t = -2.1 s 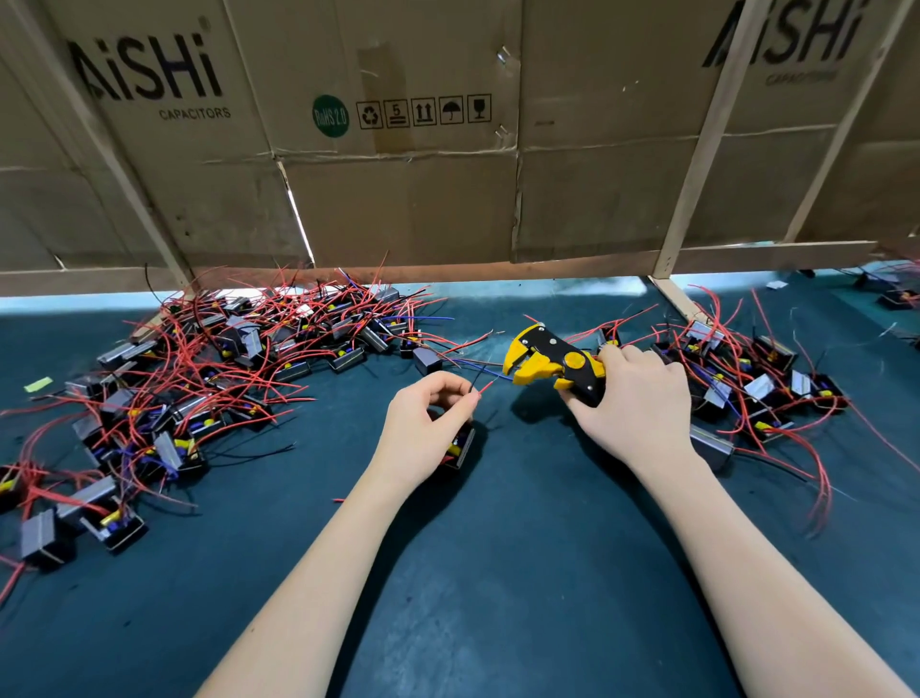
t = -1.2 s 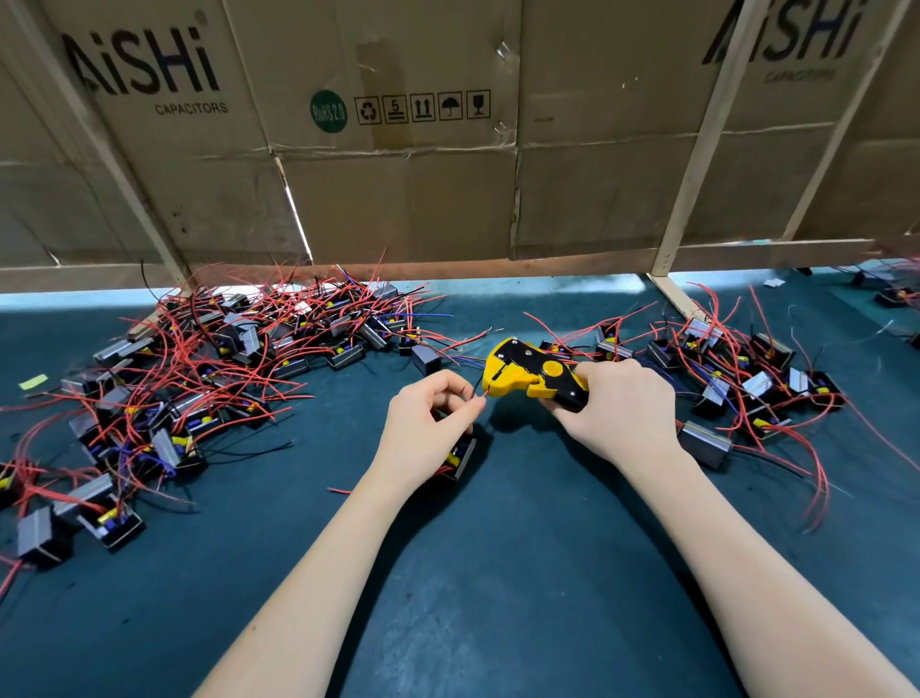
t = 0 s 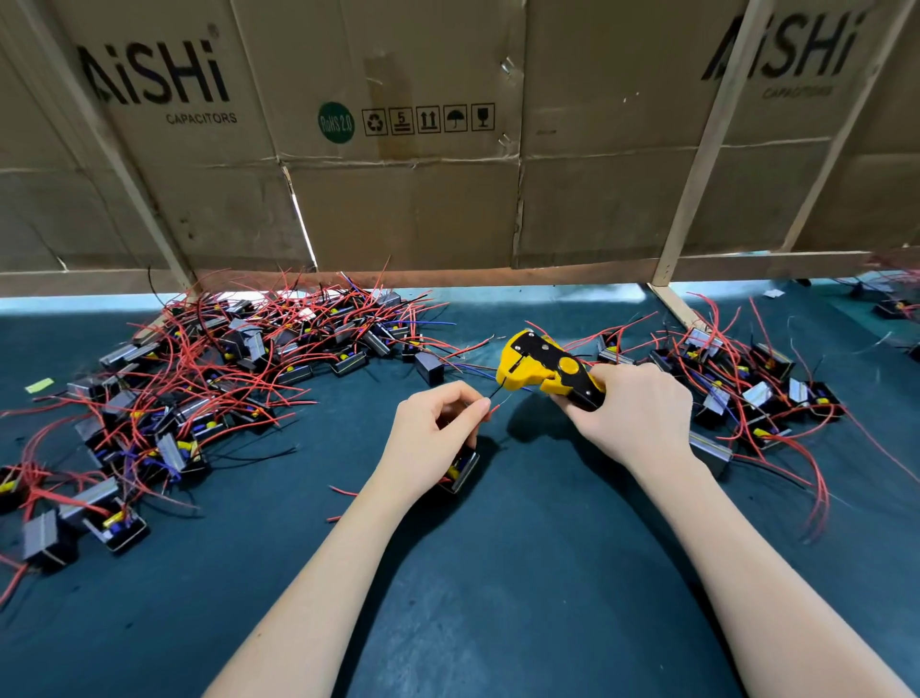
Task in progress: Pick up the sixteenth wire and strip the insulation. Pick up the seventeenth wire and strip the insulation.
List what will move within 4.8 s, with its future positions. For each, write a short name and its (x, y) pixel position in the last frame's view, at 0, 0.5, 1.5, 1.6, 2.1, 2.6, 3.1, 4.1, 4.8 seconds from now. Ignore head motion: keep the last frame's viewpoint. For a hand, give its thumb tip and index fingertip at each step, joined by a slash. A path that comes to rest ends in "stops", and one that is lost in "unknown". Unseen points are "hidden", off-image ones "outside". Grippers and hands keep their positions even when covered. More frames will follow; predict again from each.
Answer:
yellow and black wire stripper: (548, 367) (586, 337) (577, 359) (582, 348) (546, 351) (518, 371) (572, 336) (623, 340) (611, 337)
black module with red wires: (460, 469) (534, 450) hidden hidden hidden hidden hidden hidden hidden
black module with red wires: hidden hidden hidden hidden hidden hidden (450, 383) (476, 439) (479, 436)
black module with red wires: hidden hidden (204, 457) (220, 456) (350, 408) (242, 443) stops
left hand: (484, 401)/(486, 423) (482, 397)/(481, 347) (299, 419)/(293, 388) (326, 415)/(327, 376) (411, 422)/(434, 386) (341, 380)/(316, 325) (460, 398)/(468, 373) (295, 378)/(292, 387) (489, 420)/(483, 414)
right hand: (551, 391)/(593, 398) (585, 366)/(625, 375) (590, 390)/(627, 371) (586, 372)/(626, 370) (535, 376)/(571, 380) (504, 400)/(511, 406) (542, 365)/(529, 384) (580, 341)/(565, 392) (551, 365)/(556, 392)

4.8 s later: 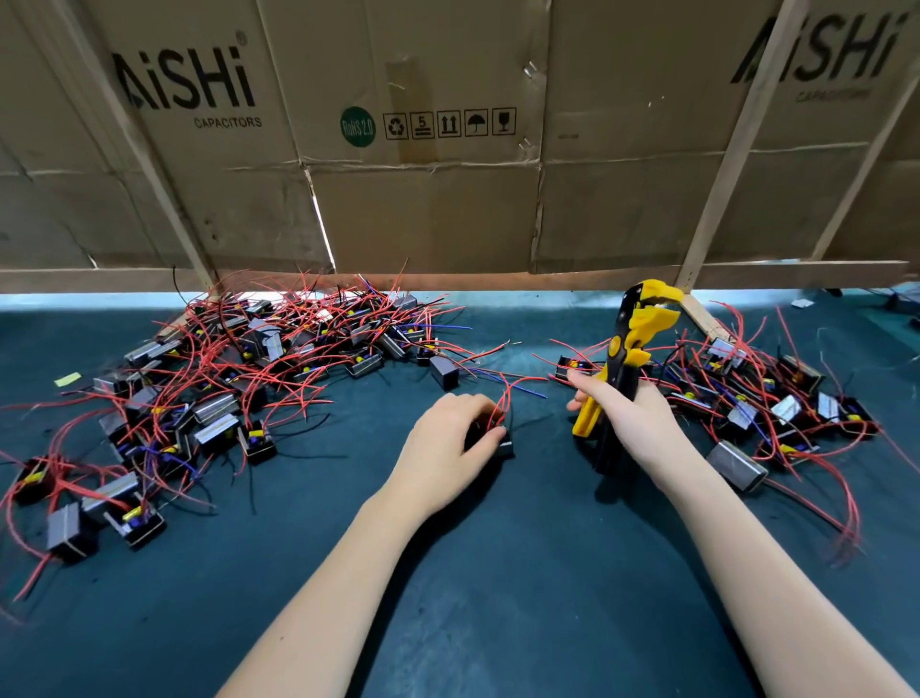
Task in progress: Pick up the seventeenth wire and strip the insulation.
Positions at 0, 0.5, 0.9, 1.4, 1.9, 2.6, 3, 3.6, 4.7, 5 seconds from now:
yellow and black wire stripper: (630, 345) (591, 347) (598, 347) (605, 345) (557, 375) (551, 387) (547, 390) stops
black module with red wires: (492, 442) (491, 442) (489, 451) (481, 455) (484, 448) (481, 449) (481, 449) (482, 449) (469, 440) (470, 440)
left hand: (503, 426)/(497, 419) (492, 418)/(491, 416) (471, 419)/(483, 401) (492, 432)/(490, 429) (488, 424)/(489, 426) (485, 427)/(486, 431) (486, 429)/(488, 433) (486, 426)/(486, 433) (468, 417)/(466, 426) (467, 418)/(465, 426)
right hand: (567, 373)/(572, 400) (548, 386)/(556, 400) (553, 383)/(558, 400) (558, 378)/(559, 407) (560, 404)/(607, 407) (569, 421)/(614, 395) (564, 423)/(612, 403) (554, 415)/(608, 407) (555, 417)/(610, 404) (550, 417)/(602, 400)

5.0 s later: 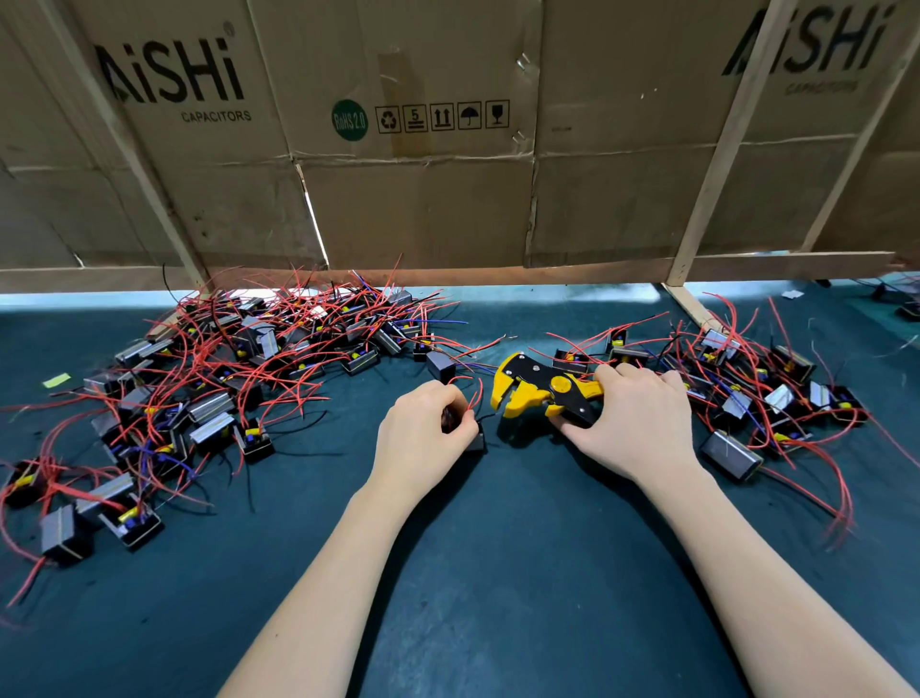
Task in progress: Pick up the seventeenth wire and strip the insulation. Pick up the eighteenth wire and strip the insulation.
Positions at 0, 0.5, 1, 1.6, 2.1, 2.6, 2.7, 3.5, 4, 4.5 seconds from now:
yellow and black wire stripper: (543, 387) (550, 383) (542, 390) (541, 389) (568, 364) (525, 390) (541, 379) (647, 322) (599, 341) (593, 341)
black module with red wires: (469, 435) (466, 435) (469, 436) (470, 439) (566, 422) hidden hidden hidden hidden hidden
black module with red wires: (254, 440) (254, 440) (254, 440) (254, 440) (254, 440) (254, 440) (254, 440) (254, 440) (480, 427) (475, 422)
left hand: (466, 412)/(463, 421) (485, 424)/(480, 422) (486, 418)/(480, 421) (486, 417)/(480, 419) (510, 424)/(520, 389) (297, 404)/(276, 365) (294, 417)/(278, 388) (452, 398)/(464, 378) (471, 432)/(489, 410) (466, 404)/(468, 404)
right hand: (548, 411)/(599, 392) (555, 409)/(604, 395) (557, 418)/(602, 391) (552, 408)/(601, 407) (572, 392)/(621, 377) (537, 415)/(578, 393) (555, 409)/(594, 387) (599, 332)/(594, 360) (569, 363)/(555, 375) (566, 365)/(551, 379)

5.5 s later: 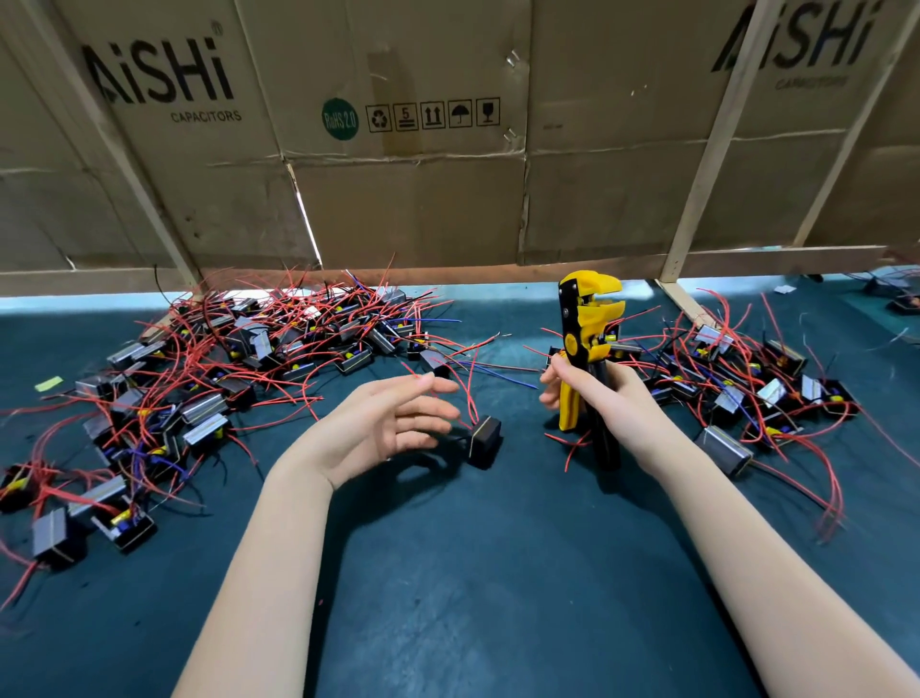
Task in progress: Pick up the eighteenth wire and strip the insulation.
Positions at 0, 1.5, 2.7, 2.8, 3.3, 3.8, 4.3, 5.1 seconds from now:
yellow and black wire stripper: (585, 340) (586, 341) (541, 367) (540, 368) (545, 375) (566, 349) (556, 361) (557, 366)
black module with red wires: (484, 442) (463, 434) hidden hidden hidden hidden hidden hidden
left hand: (444, 386)/(457, 390) (468, 380)/(470, 387) (471, 406)/(476, 428) (472, 410)/(476, 432) (478, 402)/(479, 426) (480, 383)/(464, 414) (483, 392)/(466, 426) (483, 392)/(474, 420)
right hand: (559, 362)/(543, 379) (543, 360)/(556, 391) (551, 398)/(597, 386) (551, 398)/(596, 385) (549, 398)/(602, 403) (566, 379)/(616, 381) (564, 391)/(610, 386) (568, 399)/(613, 387)

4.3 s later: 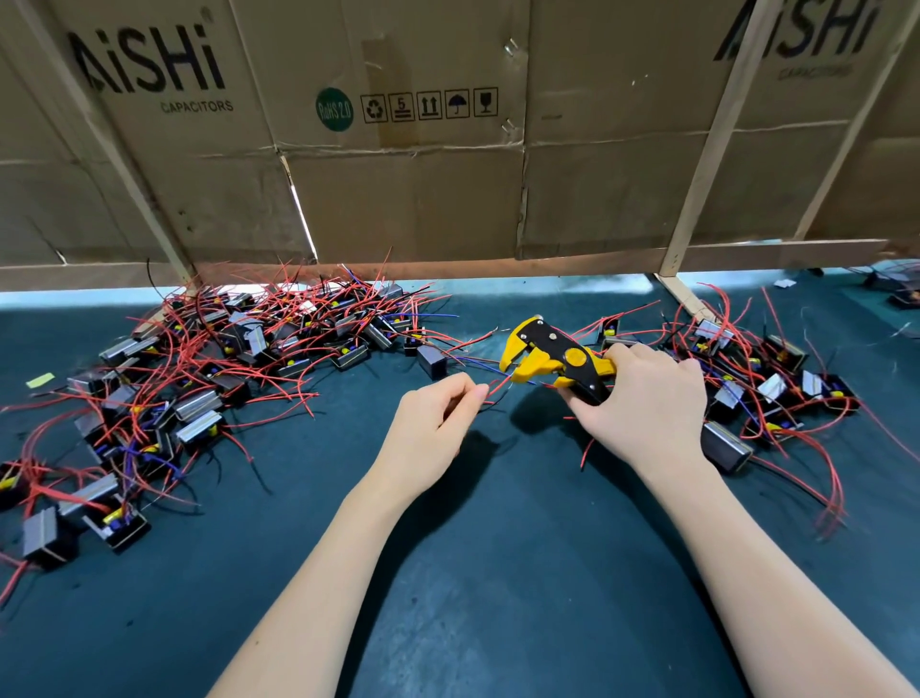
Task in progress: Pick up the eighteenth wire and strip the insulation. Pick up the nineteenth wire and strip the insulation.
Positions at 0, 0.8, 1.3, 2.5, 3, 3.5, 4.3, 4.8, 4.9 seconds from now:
yellow and black wire stripper: (555, 357) (555, 361) (549, 361) (595, 319) (549, 362) (569, 364) (548, 353) (558, 349) (558, 349)
left hand: (480, 388)/(463, 423) (480, 388)/(471, 416) (474, 385)/(467, 413) (476, 408)/(469, 336) (302, 392)/(292, 384) (390, 384)/(424, 378) (455, 421)/(465, 414) (458, 391)/(465, 388) (466, 394)/(471, 391)
right hand: (562, 386)/(609, 382) (567, 395)/(612, 383) (561, 394)/(606, 383) (592, 352)/(637, 360) (524, 428)/(538, 424) (584, 405)/(610, 387) (520, 383)/(507, 393) (557, 376)/(606, 379) (563, 378)/(616, 368)

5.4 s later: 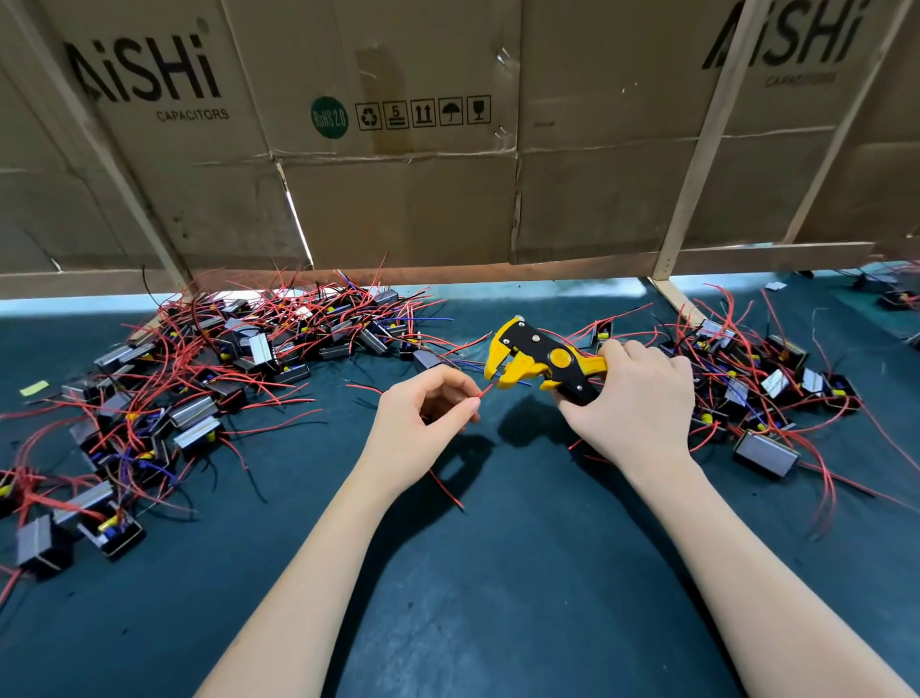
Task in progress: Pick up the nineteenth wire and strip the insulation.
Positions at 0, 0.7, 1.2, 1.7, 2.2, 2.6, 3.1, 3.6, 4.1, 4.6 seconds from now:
yellow and black wire stripper: (542, 360) (553, 355) (561, 356) (558, 363) (558, 362) (559, 364) (560, 363) (558, 366) (547, 370) (542, 373)
black module with red wires: hidden (418, 410) (410, 443) (446, 441) (427, 406) (466, 442) (462, 434) (457, 430) hidden hidden
left hand: (470, 404)/(477, 401) (458, 410)/(457, 385) (441, 466)/(442, 458) (476, 457)/(473, 440) (445, 415)/(432, 393) (470, 444)/(488, 423) (500, 427)/(488, 427) (482, 414)/(492, 425) stops

